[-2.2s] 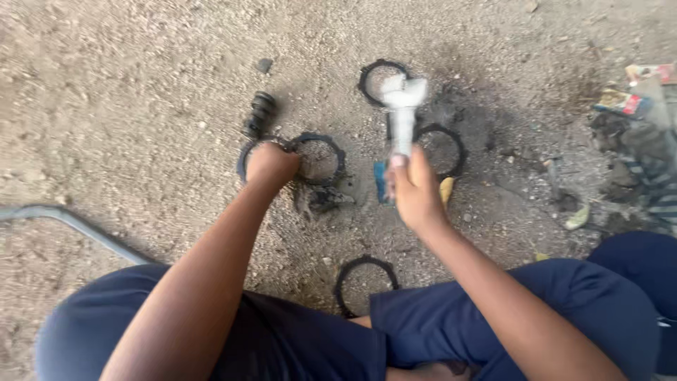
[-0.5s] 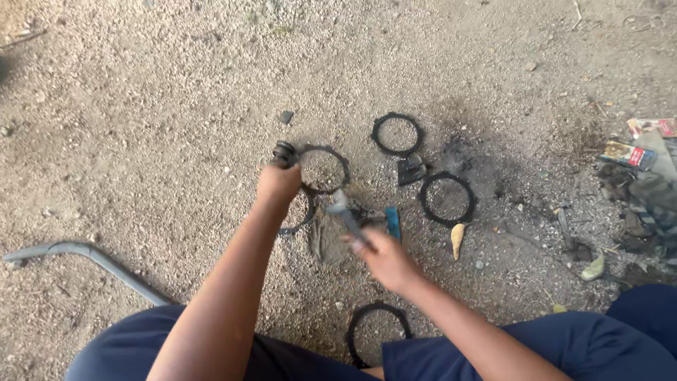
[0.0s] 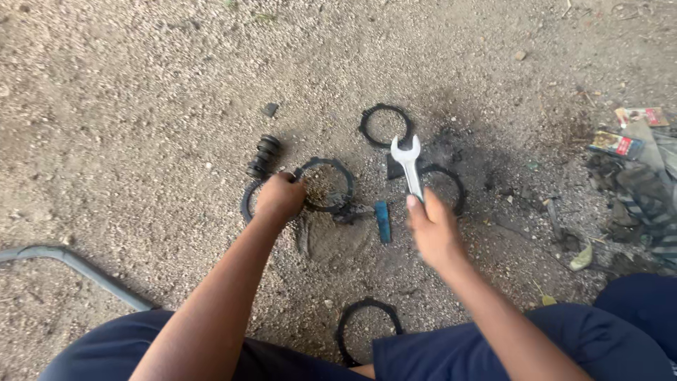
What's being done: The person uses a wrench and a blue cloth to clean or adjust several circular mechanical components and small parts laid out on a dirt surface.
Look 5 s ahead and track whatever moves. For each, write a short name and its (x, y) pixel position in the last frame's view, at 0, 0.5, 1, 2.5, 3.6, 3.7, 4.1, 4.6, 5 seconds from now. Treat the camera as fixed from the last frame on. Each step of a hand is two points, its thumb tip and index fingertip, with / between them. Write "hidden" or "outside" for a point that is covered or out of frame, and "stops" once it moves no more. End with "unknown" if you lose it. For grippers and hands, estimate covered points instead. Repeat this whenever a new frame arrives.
silver open-ended wrench: (416, 193) (399, 196) (377, 215) (397, 194) (375, 219) (375, 219) (376, 221) (380, 210) (384, 211)
left hand: (303, 181)/(295, 185) (305, 182)/(299, 186) (301, 182)/(298, 183) (303, 182)/(298, 187) (307, 181)/(297, 187) (295, 183)/(283, 171) (340, 210)/(332, 200) (341, 213)/(336, 197) (326, 205)/(341, 199)
right hand: (409, 201)/(409, 208) (394, 199)/(392, 213) (376, 211)/(380, 227) (394, 195)/(392, 210) (371, 222)/(380, 237) (373, 223)/(381, 239) (376, 226)/(386, 242) (378, 211)/(383, 223) (378, 213)/(385, 225)

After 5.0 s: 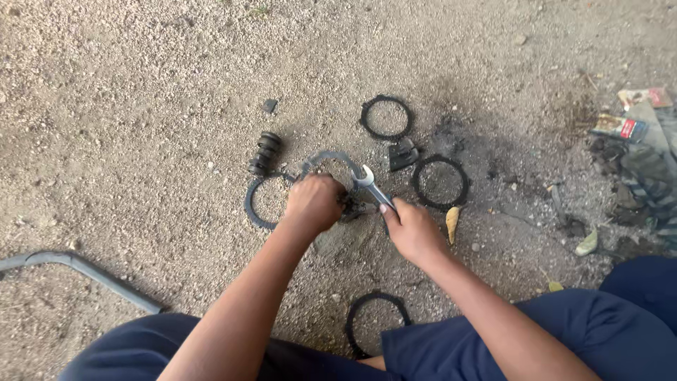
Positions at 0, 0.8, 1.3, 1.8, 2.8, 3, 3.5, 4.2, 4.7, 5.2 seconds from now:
silver open-ended wrench: (388, 205) (388, 204) (385, 211) (390, 203) (395, 186) (381, 200) (381, 201) (390, 206) (389, 221) (464, 186)
black toothed clutch ring: (329, 178) (326, 181) (313, 192) (319, 185) (318, 184) (319, 184) (315, 191) (316, 193) (314, 201) (317, 211)
left hand: (329, 201)/(344, 194) (330, 204)/(330, 201) (345, 211)/(334, 194) (338, 210)/(337, 200) (341, 210)/(320, 204) (334, 212)/(320, 205) (341, 220)/(325, 207) (343, 219)/(313, 205) (335, 219)/(308, 206) (340, 190)/(320, 182)
right hand: (383, 207)/(390, 219) (389, 206)/(396, 220) (385, 215)/(395, 227) (391, 206)/(401, 221) (391, 189)/(390, 202) (379, 203)/(381, 214) (379, 204)/(389, 214) (381, 212)/(387, 221) (392, 224)/(397, 221) (459, 186)/(452, 196)

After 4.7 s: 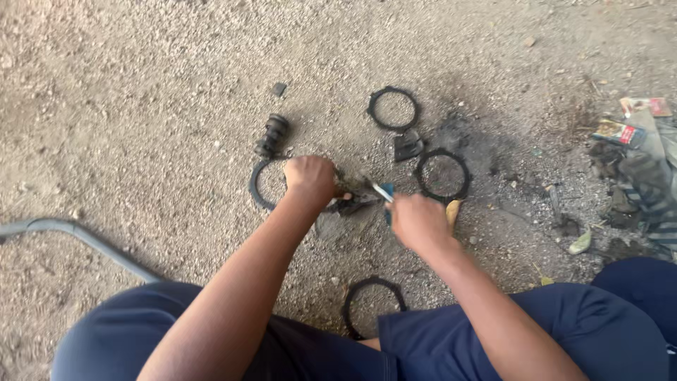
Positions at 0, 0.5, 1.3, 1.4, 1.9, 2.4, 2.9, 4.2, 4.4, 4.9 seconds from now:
silver open-ended wrench: (391, 201) (465, 167) (436, 185) (435, 183) (434, 172) (439, 200) stops
black toothed clutch ring: (319, 180) (322, 189) (331, 190) (327, 191) (334, 183) (345, 186) (348, 194) (342, 187) stops
flat blue strip: (388, 204) (388, 204) (388, 204) (388, 204) (388, 204) (389, 196) (411, 191) (375, 199) (371, 197) (365, 191)
left hand: (338, 198)/(313, 185) (346, 170)/(327, 161) (318, 198)/(290, 205) (308, 203)/(290, 202) (321, 195)/(303, 201) (324, 189)/(320, 199) (353, 213)/(346, 174) (365, 208)/(364, 178) stops
right hand: (394, 204)/(399, 202) (461, 168)/(453, 178) (433, 196)/(441, 181) (436, 190)/(444, 175) (433, 183)/(442, 172) (388, 214)/(400, 197) (405, 190)/(409, 178) (376, 203)/(376, 195) (370, 203)/(368, 192) (388, 202)/(371, 189)

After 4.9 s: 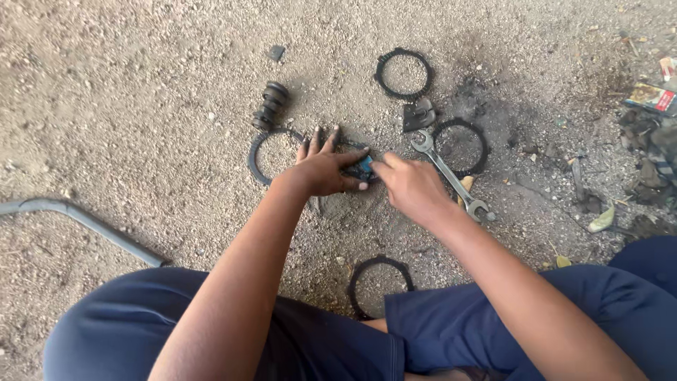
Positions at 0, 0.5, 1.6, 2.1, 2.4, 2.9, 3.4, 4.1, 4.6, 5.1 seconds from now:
black toothed clutch ring: (344, 165) (344, 165) (342, 170) (330, 168) (332, 170) (328, 172) (333, 175) (330, 176) (330, 187) (278, 164)
flat blue strip: (368, 166) (366, 171) (376, 170) (377, 159) (363, 162) (357, 164) (383, 143) (351, 163) (353, 188) (337, 214)
dark greasy metal chunk: (357, 177) (357, 177) (357, 177) (357, 177) (357, 177) (357, 177) (357, 177) (357, 177) (354, 190) (350, 207)
left hand: (370, 190)/(369, 153) (368, 194)/(369, 153) (367, 199)/(371, 154) (354, 197)/(340, 132) (360, 195)/(339, 138) (351, 196)/(325, 151) (357, 198)/(333, 158) (355, 200)/(331, 162) (351, 220)/(336, 157) (324, 213)/(271, 145)
right hand: (393, 179)/(374, 165) (384, 186)/(367, 175) (385, 174)/(381, 166) (378, 165)/(371, 149) (379, 183)/(358, 155) (364, 172)/(355, 154) (393, 155)/(378, 142) (386, 191)/(358, 162) (382, 204)/(356, 181) (350, 230)/(342, 193)

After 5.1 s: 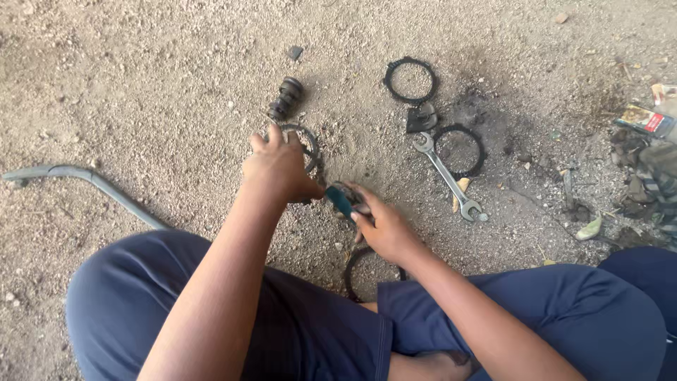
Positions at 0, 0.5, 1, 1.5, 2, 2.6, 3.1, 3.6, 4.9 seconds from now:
black toothed clutch ring: (291, 150) (315, 155) (317, 139) (333, 165) (339, 166) (340, 172) (343, 173) (342, 166) (341, 163)
flat blue strip: (341, 202) (338, 207) (335, 200) (392, 157) (366, 172) (364, 169) (367, 166) (365, 157) (363, 167)
dark greasy metal chunk: (353, 197) (357, 177) stops
left hand: (329, 199)/(286, 134) (338, 172)/(311, 132) (337, 158)/(311, 127) (346, 193)/(355, 134) (349, 196)/(363, 154) (348, 208)/(363, 157) (363, 206)/(357, 148) (362, 189)/(354, 144) (370, 175)/(350, 137)
right hand: (352, 218)/(347, 184) (372, 186)/(370, 172) (344, 209)/(344, 200) (395, 171)/(392, 162) (381, 202)/(365, 171) (376, 189)/(360, 166) (377, 185)/(363, 163) (376, 175)/(361, 153) (383, 177)/(370, 159)

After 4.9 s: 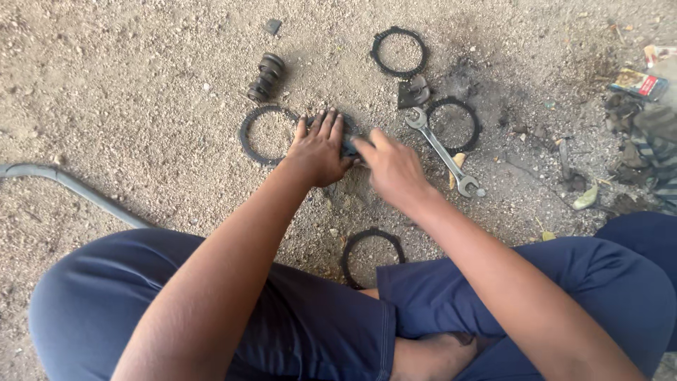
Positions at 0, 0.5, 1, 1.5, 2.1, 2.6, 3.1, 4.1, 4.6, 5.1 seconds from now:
flat blue strip: (352, 144) (371, 116) (364, 123) (356, 131) (349, 130) (350, 135) (351, 127) (353, 132) (365, 115) (348, 140)
right hand: (374, 154)/(359, 135) (381, 130)/(366, 114) (379, 135)/(363, 121) (370, 142)/(352, 126) (371, 152)/(355, 132) (370, 149)/(350, 128) (368, 141)/(353, 129) (372, 145)/(359, 130) (382, 140)/(370, 118) (374, 158)/(351, 142)

